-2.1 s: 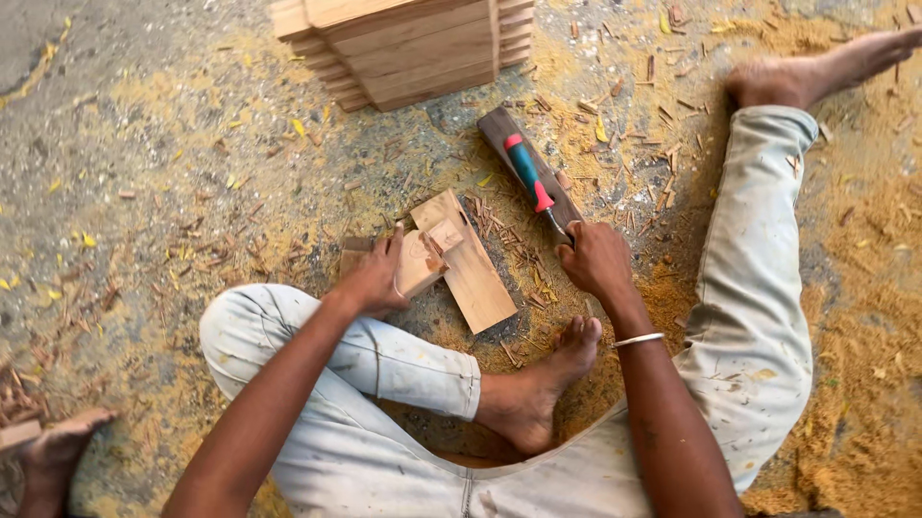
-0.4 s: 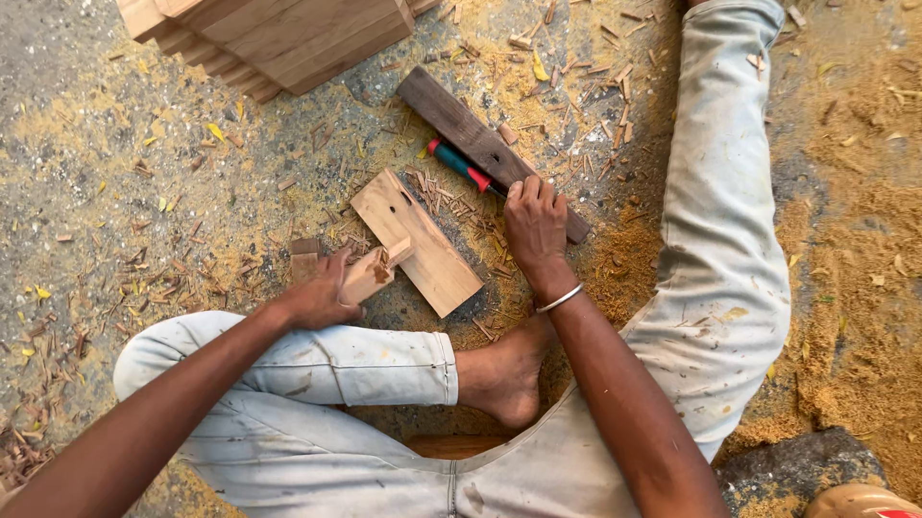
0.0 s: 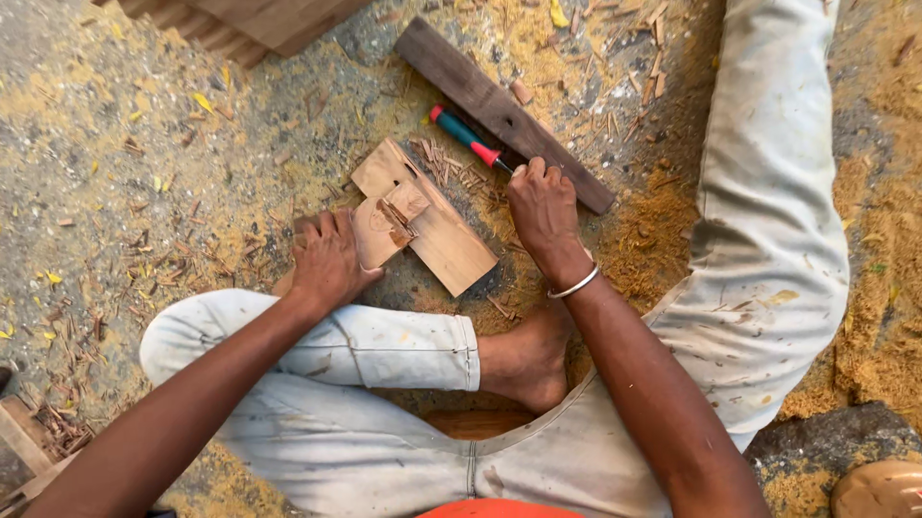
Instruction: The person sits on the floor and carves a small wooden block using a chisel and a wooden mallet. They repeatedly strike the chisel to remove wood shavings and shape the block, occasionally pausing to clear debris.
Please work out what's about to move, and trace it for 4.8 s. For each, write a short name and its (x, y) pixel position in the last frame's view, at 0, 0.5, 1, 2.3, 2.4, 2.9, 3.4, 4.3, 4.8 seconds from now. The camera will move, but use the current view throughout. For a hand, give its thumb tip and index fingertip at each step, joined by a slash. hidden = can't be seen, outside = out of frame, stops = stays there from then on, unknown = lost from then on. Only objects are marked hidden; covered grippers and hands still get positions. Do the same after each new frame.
chisel with green and red handle: (487, 154) (381, 166) (380, 205) (353, 197) (363, 200) (374, 201) (355, 212) (366, 206) (386, 191)
long dark wooden mallet: (501, 115) (501, 115) (509, 125) (463, 199) (486, 198) (444, 191) (427, 161) (558, 162) (569, 150)
left hand: (389, 276)/(345, 212) (367, 112)/(372, 109) (431, 203)/(406, 210) (398, 191)/(376, 210) (407, 194)/(385, 213) (415, 188)/(385, 207) (399, 197)/(376, 212) (415, 199)/(385, 215) (428, 186)/(398, 200)
right hand: (527, 180)/(530, 183) (420, 232)/(429, 216) (535, 196)/(577, 153) (514, 294)/(536, 249) (517, 296)/(537, 260) (576, 272)/(616, 243) (551, 281)/(590, 250) (566, 274)/(579, 245) (551, 279)/(566, 270)

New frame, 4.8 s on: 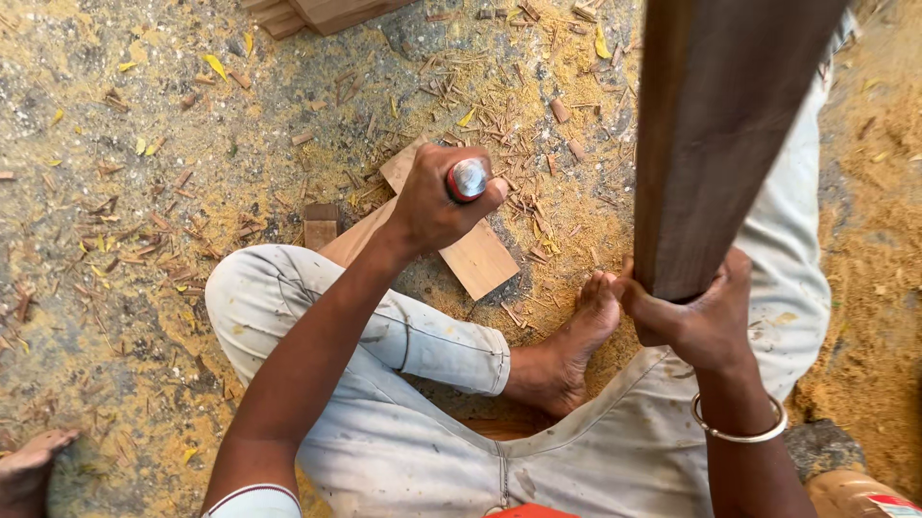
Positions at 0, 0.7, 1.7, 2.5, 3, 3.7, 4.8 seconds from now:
chisel with green and red handle: (460, 186) (436, 199) (406, 152) (425, 192) (435, 171) (439, 163) (402, 191)
long dark wooden mallet: (706, 165) (526, 195) (601, 160) (667, 192) (732, 151) (563, 128) (503, 161)
left hand: (505, 185)/(468, 196) (477, 185)/(445, 200) (437, 137)/(417, 149) (472, 190)/(442, 201) (478, 172)/(444, 184) (477, 159)/(447, 175) (440, 192)/(421, 196)
right hand: (619, 285)/(632, 279) (613, 285)/(651, 255) (613, 288)/(638, 243) (608, 298)/(616, 275) (599, 266)/(622, 223) (605, 227)/(633, 186) (588, 223)/(607, 189)

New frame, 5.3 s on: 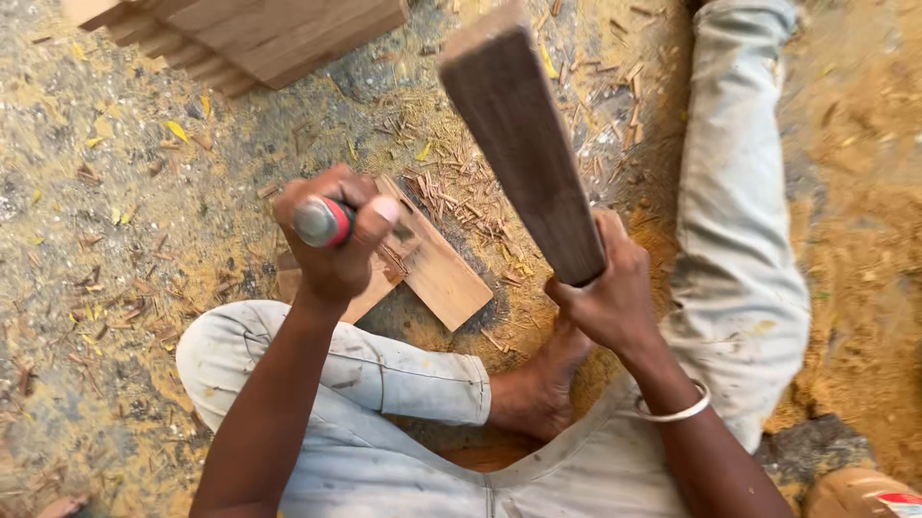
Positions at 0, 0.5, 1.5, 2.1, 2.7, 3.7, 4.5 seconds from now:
chisel with green and red handle: (347, 223) (395, 221) (382, 242) (375, 270) (392, 197) (373, 276) (377, 268)
long dark wooden mallet: (536, 173) (584, 194) (589, 193) (461, 244) (566, 170) (603, 219) (592, 261)
left hand: (387, 206)/(361, 225) (442, 212)/(413, 232) (425, 236)/(399, 250) (414, 250)/(392, 252) (419, 189)/(403, 210) (408, 261)/(391, 275) (423, 258)/(401, 271)
right hand: (548, 281)/(574, 228) (568, 284)/(585, 239) (550, 286)/(569, 257) (542, 267)/(557, 242) (570, 256)/(600, 213) (585, 278)/(606, 237) (539, 319)/(575, 284)

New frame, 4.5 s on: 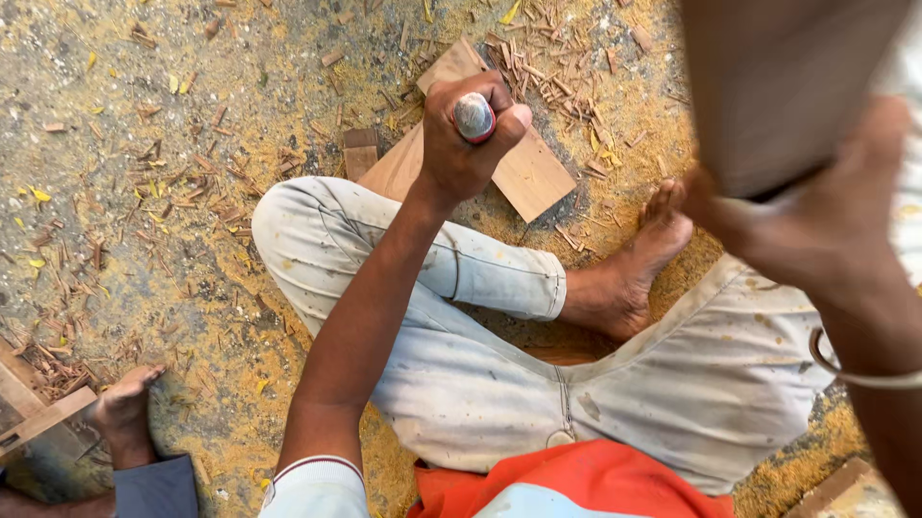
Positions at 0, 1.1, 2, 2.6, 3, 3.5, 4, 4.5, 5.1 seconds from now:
chisel with green and red handle: (470, 124) (467, 122) (457, 126) (482, 121) (482, 120) (467, 131) (445, 150) (426, 168) (402, 120)
long dark wooden mallet: (771, 86) (729, 91) (587, 76) (700, 86) (751, 96) (640, 89) (573, 118) (544, 81) (670, 46)
left hand: (525, 112)/(495, 131) (517, 113)/(496, 134) (496, 114)/(473, 95) (537, 106)/(504, 133) (534, 108)/(503, 133) (509, 119)/(481, 122) (489, 136)/(473, 135) (473, 141)/(458, 137) (380, 124)/(363, 110)
right hand: (678, 170)/(735, 123) (702, 160)/(760, 72) (711, 132)/(761, 79) (710, 158)/(758, 52) (693, 161)/(740, 89) (677, 138)/(746, 84) (685, 134)/(712, 96) (655, 137)/(702, 82) (687, 115)/(747, 33)

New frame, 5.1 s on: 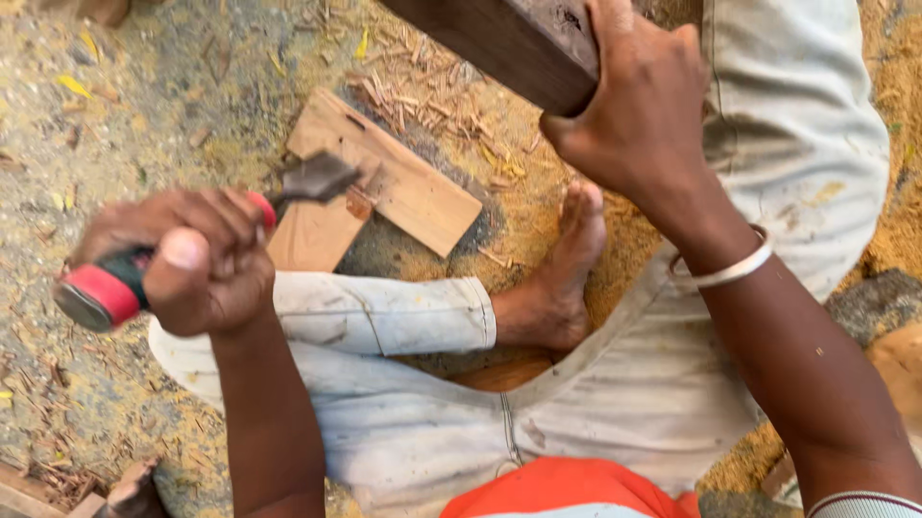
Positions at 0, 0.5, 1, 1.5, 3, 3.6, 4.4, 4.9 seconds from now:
chisel with green and red handle: (223, 226) (184, 226) (248, 194) (414, 43) (112, 166) (273, 376) (372, 182) (554, 63)
long dark wooden mallet: (519, 40) (548, 26) (552, 26) (606, 21) (546, 36) (498, 9) stops
left hand: (197, 240)/(169, 236) (139, 252)/(135, 262) (262, 185)/(261, 210) (449, 37)/(425, 26) (69, 150)/(78, 180) (651, 204)/(634, 165) (318, 197)/(325, 156) (381, 194)/(316, 145)
right hand: (557, 112)/(585, 17) (583, 99)/(611, 50) (581, 103)/(612, 52) (573, 73)/(607, 42) (572, 110)/(607, 67) (563, 130)/(587, 89) (429, 242)/(448, 200) (469, 132)/(473, 111)

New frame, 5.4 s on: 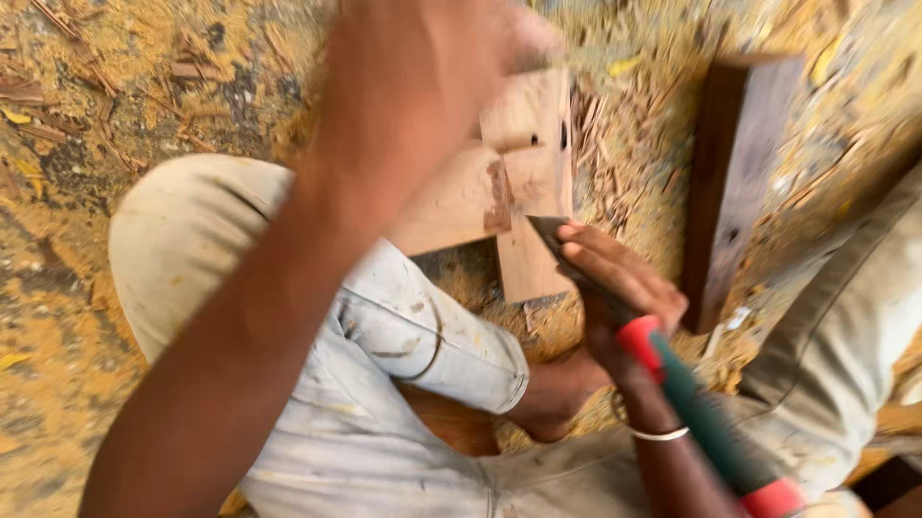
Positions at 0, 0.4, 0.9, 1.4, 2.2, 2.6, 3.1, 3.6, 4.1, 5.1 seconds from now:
chisel with green and red handle: (651, 353) (561, 293) (556, 333) (563, 325) (568, 285) (746, 380) (739, 286) (739, 259) (736, 287) (674, 307)
light wooden block with carved tenon: (439, 204) (439, 204) (439, 204) (439, 204) (439, 204) (439, 204) (418, 182) (413, 164) (437, 187) (451, 229)
right hand: (563, 264)/(570, 247) (506, 217)/(492, 185) (501, 267)/(482, 234) (508, 253)/(485, 215) (521, 246)/(501, 195) (622, 318)/(621, 294) (651, 284)/(657, 272) (661, 253)/(667, 241) (664, 273)/(669, 250) (615, 257)/(623, 217)

